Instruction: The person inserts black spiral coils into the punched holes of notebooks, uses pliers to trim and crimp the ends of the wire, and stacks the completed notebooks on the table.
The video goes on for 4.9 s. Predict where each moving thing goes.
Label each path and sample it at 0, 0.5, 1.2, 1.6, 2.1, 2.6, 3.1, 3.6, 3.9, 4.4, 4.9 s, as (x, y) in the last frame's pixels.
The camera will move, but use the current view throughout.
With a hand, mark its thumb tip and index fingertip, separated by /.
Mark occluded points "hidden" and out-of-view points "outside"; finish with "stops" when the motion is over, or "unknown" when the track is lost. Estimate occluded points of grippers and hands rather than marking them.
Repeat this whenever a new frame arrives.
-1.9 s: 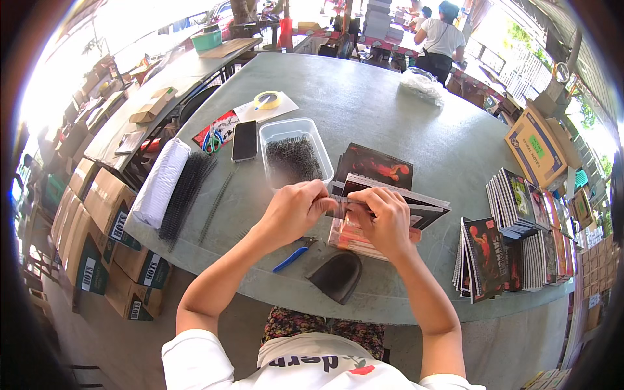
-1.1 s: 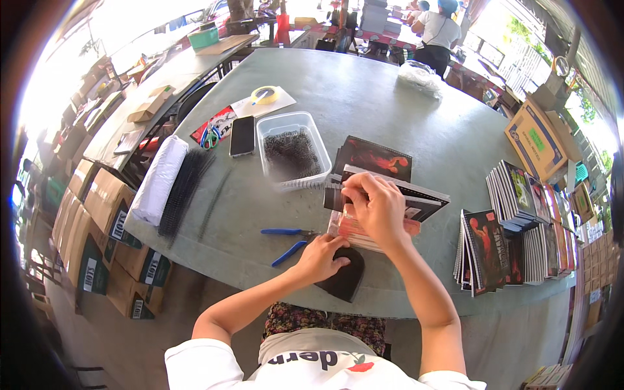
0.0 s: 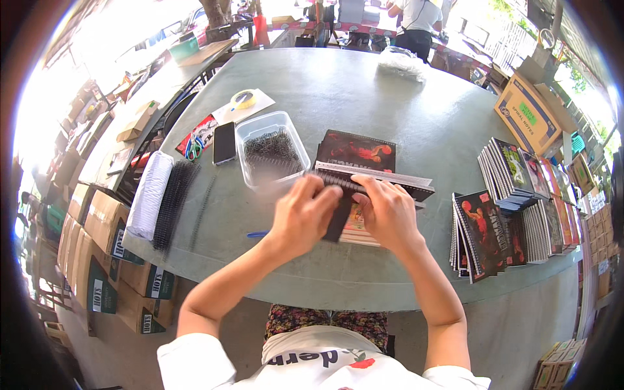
black rubber pad: (335, 214) (354, 220) (373, 192) (393, 209) (377, 272) (371, 268) stops
blue-handled pliers: (258, 235) (258, 235) (258, 235) (258, 235) (258, 235) (258, 235) (258, 235) (258, 235) (258, 235) (258, 235) (279, 242)
black notebook with red cover art: (356, 193) (362, 193) (380, 201) (378, 194) (352, 200) (362, 203) (360, 199) (363, 197) (360, 197) (355, 196) (350, 203)
black spiral coil: (317, 176) (336, 180) (357, 188) (359, 184) (337, 192) (349, 194) (351, 194) (356, 192) (359, 193) (348, 187) (347, 194)
left hand: (329, 205)/(335, 194) (346, 205)/(353, 195) (369, 194)/(374, 184) (387, 198)/(391, 189) (378, 255)/(388, 240) (379, 205)/(383, 197) (382, 207)/(381, 196) (381, 208)/(380, 195) (411, 209)/(407, 197) (412, 214)/(409, 207) (281, 265)/(275, 230)
right hand: (360, 201)/(357, 192) (376, 199)/(376, 191) (398, 199)/(391, 193) (418, 189)/(391, 192) (388, 202)/(384, 193) (398, 212)/(400, 200) (400, 211)/(404, 202) (406, 202)/(411, 194) (405, 210)/(407, 204) (410, 204)/(412, 196) (381, 214)/(386, 199)

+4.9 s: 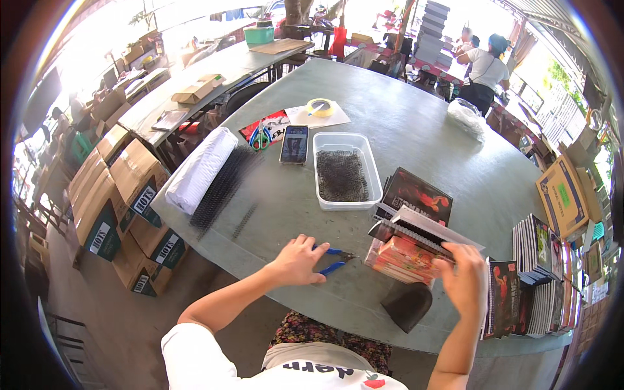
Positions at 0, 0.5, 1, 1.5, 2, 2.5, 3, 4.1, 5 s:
blue-handled pliers: (332, 259) (337, 232) (375, 223) (373, 229) (365, 249) (340, 261) (331, 267) stops
black notebook with red cover art: (414, 244) (410, 231) (420, 227) (417, 233) (422, 234) (420, 234) (438, 245) (512, 290) (512, 290)
black notebook with red cover art: (434, 230) (434, 230) (434, 230) (434, 230) (434, 230) (434, 230) (434, 230) (435, 238) (424, 243)
black spiral coil: (414, 235) (410, 219) (420, 218) (417, 224) (419, 225) (417, 226) (434, 240) (499, 286) (499, 286)
left hand: (320, 279)/(325, 245) (339, 248)/(337, 229) (372, 239)/(372, 225) (376, 240)/(372, 226) (370, 241)/(387, 250) (347, 264)/(339, 251) (354, 179)/(359, 178) (393, 238)/(386, 202) (270, 149)/(274, 140)
right hand: (438, 261)/(446, 249) (394, 224)/(396, 215) (394, 212)/(390, 196) (388, 219)/(377, 213) (388, 217)/(395, 209) (389, 222)/(391, 213) (403, 249)/(402, 234) (474, 231)/(466, 230) (435, 329)/(440, 325)

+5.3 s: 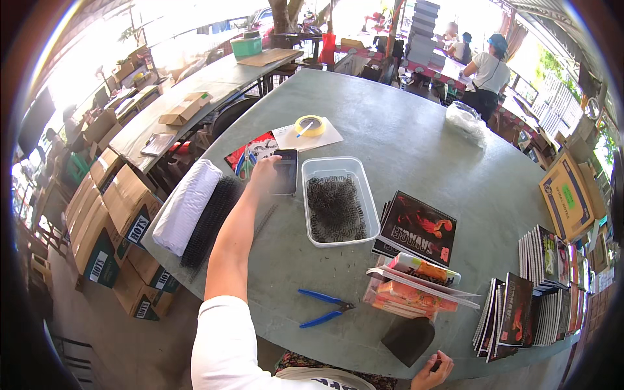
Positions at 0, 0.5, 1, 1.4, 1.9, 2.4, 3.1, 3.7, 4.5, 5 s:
left hand: (269, 170)/(278, 158) (266, 165)/(271, 163) (272, 160)/(275, 161) (272, 158)/(263, 154) (276, 166)/(265, 145) (268, 162)/(270, 158) (271, 173)/(283, 167) (264, 174)/(259, 163) (262, 180)/(265, 167) (239, 195)/(240, 184)
right hand: (433, 353)/(436, 351) (432, 353)/(435, 351) (432, 354)/(435, 352) (431, 353)/(433, 351) (430, 356)/(433, 352) (430, 355)/(433, 351) (431, 355)/(434, 352) (430, 354)/(433, 352) (432, 355)/(433, 352) outside

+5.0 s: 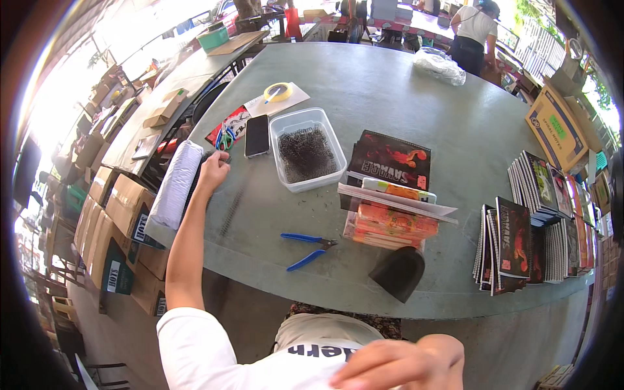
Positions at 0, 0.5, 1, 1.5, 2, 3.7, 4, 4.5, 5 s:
black notebook with red cover art: (397, 204) (397, 204) (397, 198) (401, 194) (401, 197) (392, 196) (394, 197) (390, 193) (389, 193)
black spiral coil: (229, 211) (215, 201) (304, 210) (305, 189) (311, 181) (318, 174) (319, 175) (321, 169) (326, 170)
left hand: (224, 164)/(224, 155) (218, 201)/(212, 203) (324, 205)/(325, 176) (336, 202)/(332, 178) (342, 187)/(339, 178) (340, 186)/(337, 179) (350, 187)/(346, 171) (348, 178)/(342, 166) (358, 179)/(355, 171)
right hand: outside (448, 226)/(489, 197) (350, 188)/(362, 183) (353, 184)/(357, 176) (358, 184)/(353, 177) (367, 179)/(372, 173) (372, 180)/(380, 177) stops

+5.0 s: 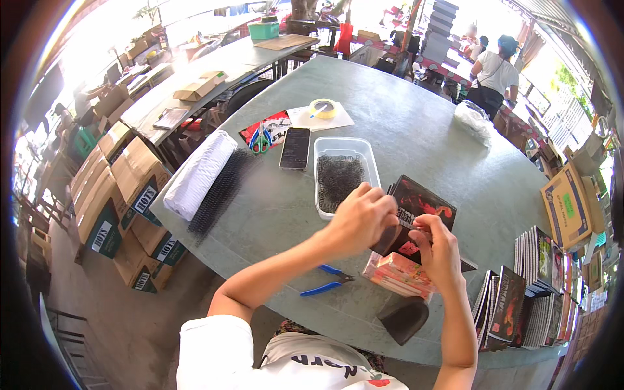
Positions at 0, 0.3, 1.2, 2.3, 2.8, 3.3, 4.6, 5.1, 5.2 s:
black rubber pad: (404, 319) (404, 319) (404, 319) (404, 319) (404, 319) (407, 324) (352, 301) stops
black spiral coil: (366, 210) (364, 211) (371, 218) (366, 209) (377, 216) (373, 215) (358, 222) (356, 223) (353, 225)
left hand: (394, 226)/(393, 219) (407, 314)/(414, 294) (400, 229)/(393, 222) (403, 230)/(403, 213) (404, 238)/(407, 221) (402, 326)/(419, 303) (263, 144)/(265, 135) (272, 145)/(277, 133) (277, 144)/(285, 133)
right hand: (411, 231)/(416, 226) (407, 232)/(414, 228) (414, 239)/(419, 235) (419, 241)/(425, 231) (421, 245)/(426, 237) (410, 240)/(417, 234) (416, 254)/(423, 244) (408, 250)/(420, 249) (409, 251)/(421, 250)

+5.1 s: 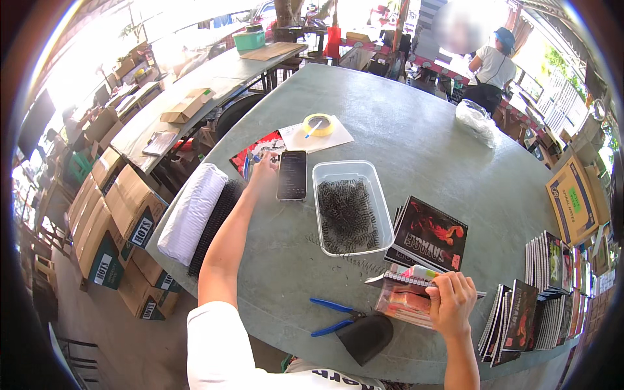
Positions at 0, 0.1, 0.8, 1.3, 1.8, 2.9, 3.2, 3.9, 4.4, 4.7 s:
blue-handled pliers: (338, 317) (338, 317) (338, 317) (338, 317) (338, 317) (338, 317) (338, 317) (333, 314) (356, 291) (418, 277)
black spiral coil: (365, 263) (362, 264) (362, 266) (363, 260) (362, 260) (389, 265) (403, 278) (404, 274) (403, 275) (412, 267)
left hand: (265, 169)/(270, 155) (271, 168)/(279, 155) (280, 163)/(283, 154) (277, 163)/(283, 154) (280, 162)/(282, 151) (411, 286)/(418, 273) (405, 282)/(416, 273) (316, 329)/(339, 304) (345, 310)/(347, 289) (405, 282)/(419, 264)
right hand: (422, 288)/(434, 285) (422, 288)/(435, 286) (421, 292)/(435, 292) (424, 294)/(437, 285) (425, 289)/(438, 288) (432, 288)/(434, 281) (428, 285)/(428, 281) (417, 282)/(423, 276) stops

